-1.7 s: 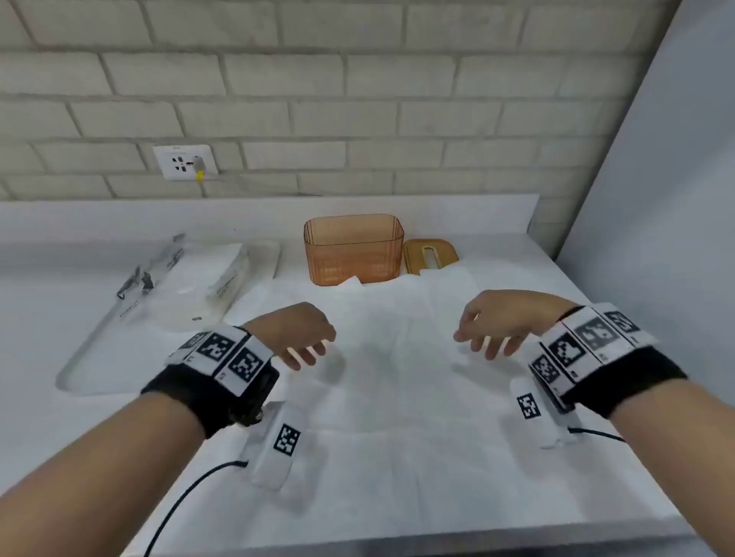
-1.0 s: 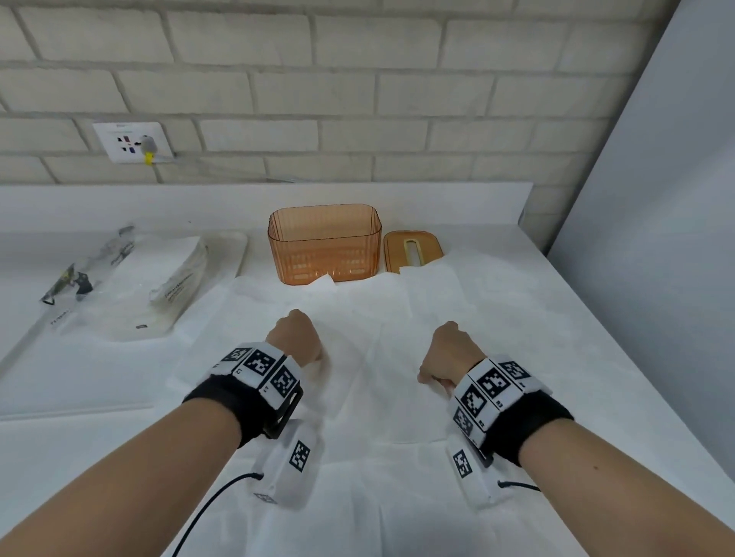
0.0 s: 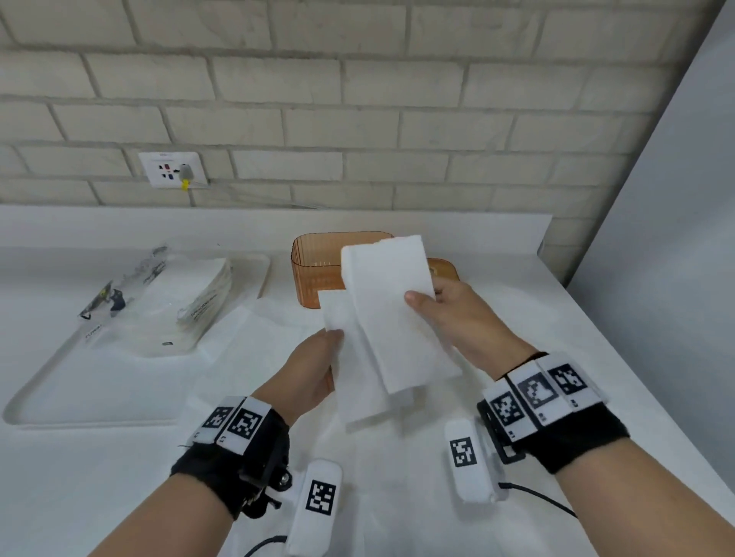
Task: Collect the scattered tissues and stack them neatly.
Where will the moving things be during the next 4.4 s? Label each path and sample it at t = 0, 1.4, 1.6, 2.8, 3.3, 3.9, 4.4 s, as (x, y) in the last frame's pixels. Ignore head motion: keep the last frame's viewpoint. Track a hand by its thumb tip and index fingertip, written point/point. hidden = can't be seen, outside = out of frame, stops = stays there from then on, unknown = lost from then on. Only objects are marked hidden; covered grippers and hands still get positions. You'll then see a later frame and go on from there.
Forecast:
stack of white tissues: (358, 368) (406, 361) (400, 358) (426, 387) (427, 366) (351, 363) (333, 364)
white tissue: hidden (514, 406) (507, 401) (478, 335) hidden hidden hidden
white tissue: hidden hidden hidden hidden hidden (497, 391) (452, 345)
left hand: (345, 336)/(363, 329) (396, 338)/(396, 336) (392, 337)/(390, 334) (403, 368)/(414, 361) (404, 347)/(410, 342) (332, 349)/(340, 340) (315, 350)/(324, 341)
right hand: (406, 289)/(399, 288) (509, 372)/(474, 358) (504, 381)/(477, 361) (480, 301)/(466, 294) (450, 326)/(456, 336) (517, 391)/(535, 386) (449, 336)/(445, 333)

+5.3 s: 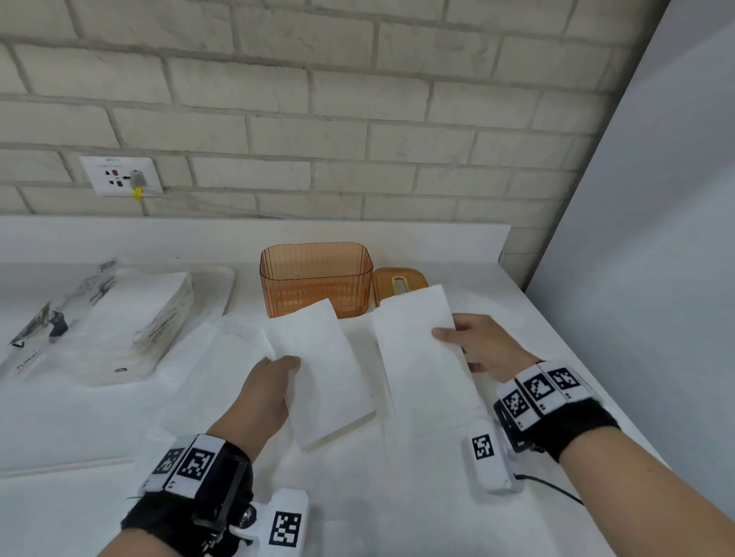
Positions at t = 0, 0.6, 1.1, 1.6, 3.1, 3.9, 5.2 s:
stack of white tissues: (320, 372) (325, 368) (327, 364) (338, 385) (323, 370) (365, 350) (172, 443)
white tissue: (419, 345) (443, 297) (443, 370) hidden hidden hidden hidden
white tissue: hidden hidden hidden (429, 366) (422, 340) (406, 290) hidden
left hand: (301, 359)/(306, 351) (307, 357)/(309, 347) (313, 352)/(317, 340) (319, 372)/(325, 361) (303, 357)/(309, 349) (338, 310)/(354, 310) (144, 408)/(158, 396)
right hand: (431, 329)/(428, 329) (462, 279)/(453, 278) (470, 357)/(464, 358) (453, 399)/(462, 396) (425, 336)/(451, 333) (417, 275)/(408, 268) (346, 422)/(367, 413)

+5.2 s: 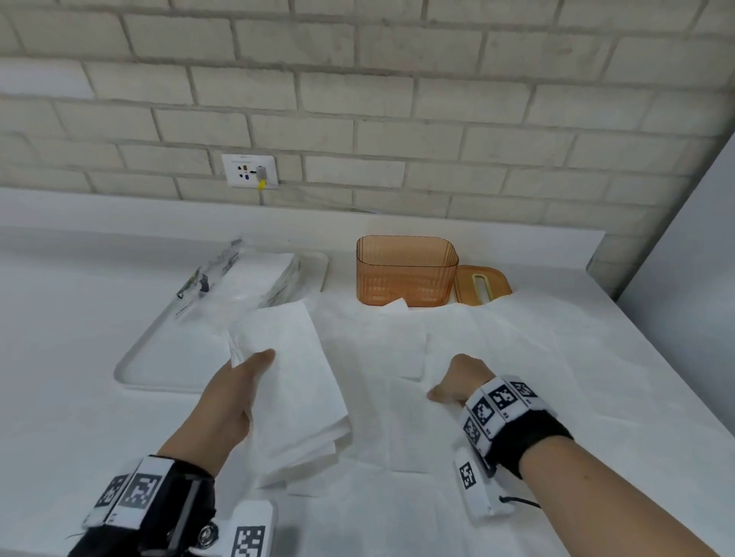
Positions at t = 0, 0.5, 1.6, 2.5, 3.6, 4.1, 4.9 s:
stack of white tissues: (292, 385) (275, 389) (222, 386) (276, 381) (294, 368) (307, 324) (245, 372)
white tissue: (423, 419) (443, 309) hidden hidden hidden hidden hidden
white tissue: hidden hidden (313, 380) (358, 327) (377, 286) hidden hidden
left hand: (276, 352)/(282, 346) (257, 355)/(266, 350) (203, 355)/(211, 347) (255, 352)/(262, 347) (271, 344)/(274, 339) (289, 317)/(286, 305) (224, 357)/(228, 347)
right hand: (430, 396)/(449, 391) (450, 281)/(451, 284) (337, 352)/(361, 342) (355, 327)/(362, 319) (384, 253)/(381, 247) (336, 279)/(336, 278) (349, 368)/(354, 371)

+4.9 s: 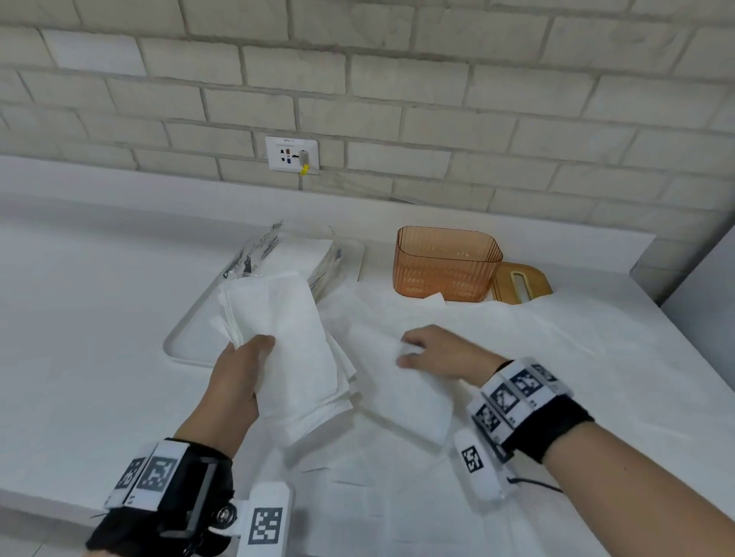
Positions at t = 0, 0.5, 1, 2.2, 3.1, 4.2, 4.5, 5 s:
stack of white tissues: (292, 354) (332, 348) (332, 352) (374, 335) (520, 320) (517, 340) (514, 334) (514, 330)
white tissue: (397, 381) (454, 342) (462, 317) (420, 257) hidden hidden hidden hidden
left hand: (274, 338)/(275, 329) (316, 332)/(318, 327) (319, 338)/(316, 334) (348, 292)/(357, 297) (532, 331)/(526, 317) (503, 356)/(498, 331) (503, 347)/(492, 327) (480, 347)/(477, 334)
right hand: (393, 358)/(398, 361) (462, 342)/(476, 335) (463, 306)/(461, 299) (434, 241)/(421, 234) (520, 342)/(525, 308) (544, 352)/(541, 325) (538, 344)/(532, 320) (548, 335)/(536, 313)

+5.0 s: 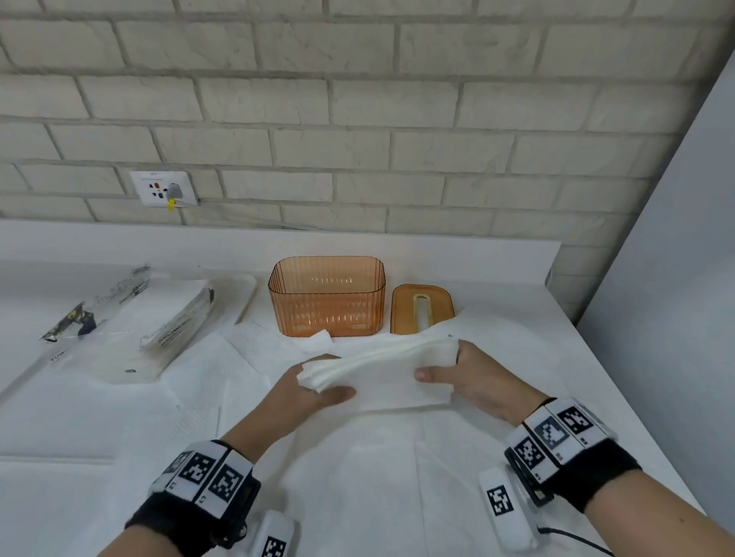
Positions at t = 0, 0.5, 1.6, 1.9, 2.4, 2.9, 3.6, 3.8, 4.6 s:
stack of white tissues: (382, 374) (382, 382) (405, 408) (402, 416) (409, 399) (396, 390) (398, 405) (398, 412) (374, 417)
left hand: (344, 399)/(342, 382) (351, 395)/(351, 376) (396, 379)/(408, 376) (395, 380)/(403, 368) (370, 355)/(392, 347) (373, 353)/(379, 334) (352, 334)/(382, 347) (350, 336)/(378, 342) (331, 349)/(347, 362)
right hand: (415, 379)/(408, 351) (414, 385)/(412, 353) (372, 343)/(358, 313) (379, 347)/(381, 345) (395, 320)/(394, 323) (376, 318)/(363, 296) (384, 326)/(375, 316) (382, 329)/(372, 319) (362, 333)/(357, 334)

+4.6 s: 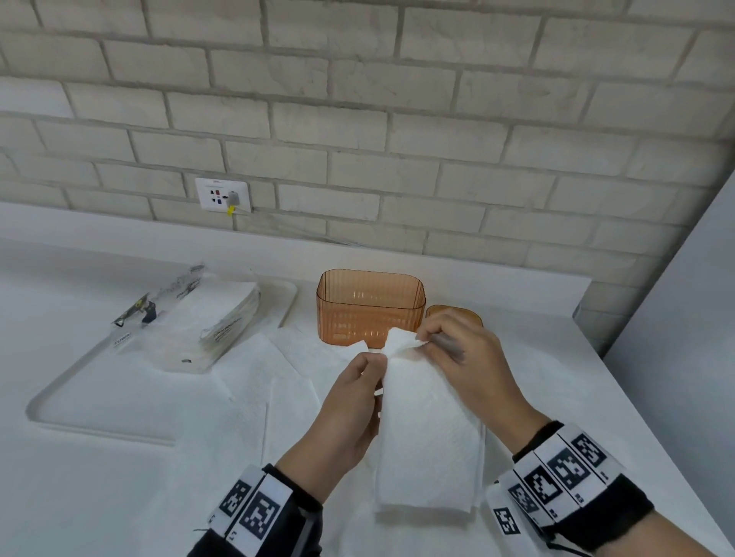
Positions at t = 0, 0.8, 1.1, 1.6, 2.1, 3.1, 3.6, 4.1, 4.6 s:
stack of white tissues: (427, 423) (381, 382) (371, 362) (378, 329) (400, 339) (397, 343) (392, 379) (386, 371) (389, 378)
left hand: (388, 356)/(402, 369) (362, 321)/(361, 320) (347, 318)/(338, 308) (379, 318)/(370, 299) (397, 357)/(394, 333) (378, 342)/(374, 325) (369, 382)/(367, 374) (367, 383)/(364, 362) (362, 378)/(358, 377)
right hand: (418, 343)/(417, 344) (367, 308)/(356, 296) (386, 297)/(407, 286) (401, 360)/(402, 333) (406, 365)/(409, 339) (435, 344)/(436, 331) (420, 390)/(426, 366) (415, 383)/(418, 354) (415, 390)/(414, 371)

